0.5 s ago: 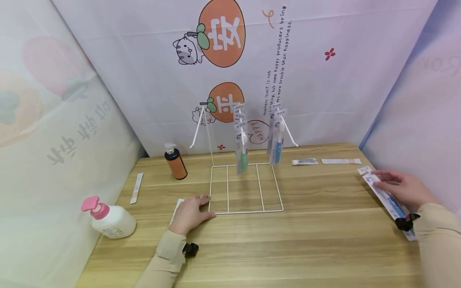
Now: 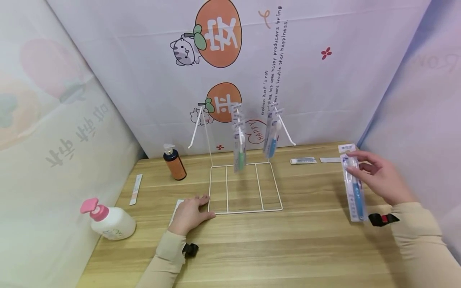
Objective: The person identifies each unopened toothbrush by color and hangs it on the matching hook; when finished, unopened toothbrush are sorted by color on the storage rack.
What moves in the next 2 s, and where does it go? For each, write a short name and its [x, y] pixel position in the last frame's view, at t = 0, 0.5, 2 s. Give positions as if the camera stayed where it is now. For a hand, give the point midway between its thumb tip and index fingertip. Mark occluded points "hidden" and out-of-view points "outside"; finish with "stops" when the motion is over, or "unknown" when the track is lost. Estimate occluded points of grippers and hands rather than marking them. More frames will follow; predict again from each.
packaged blue toothbrush: [353, 183] [329, 172] [282, 155]
right hand: [353, 163] [334, 157] [289, 145]

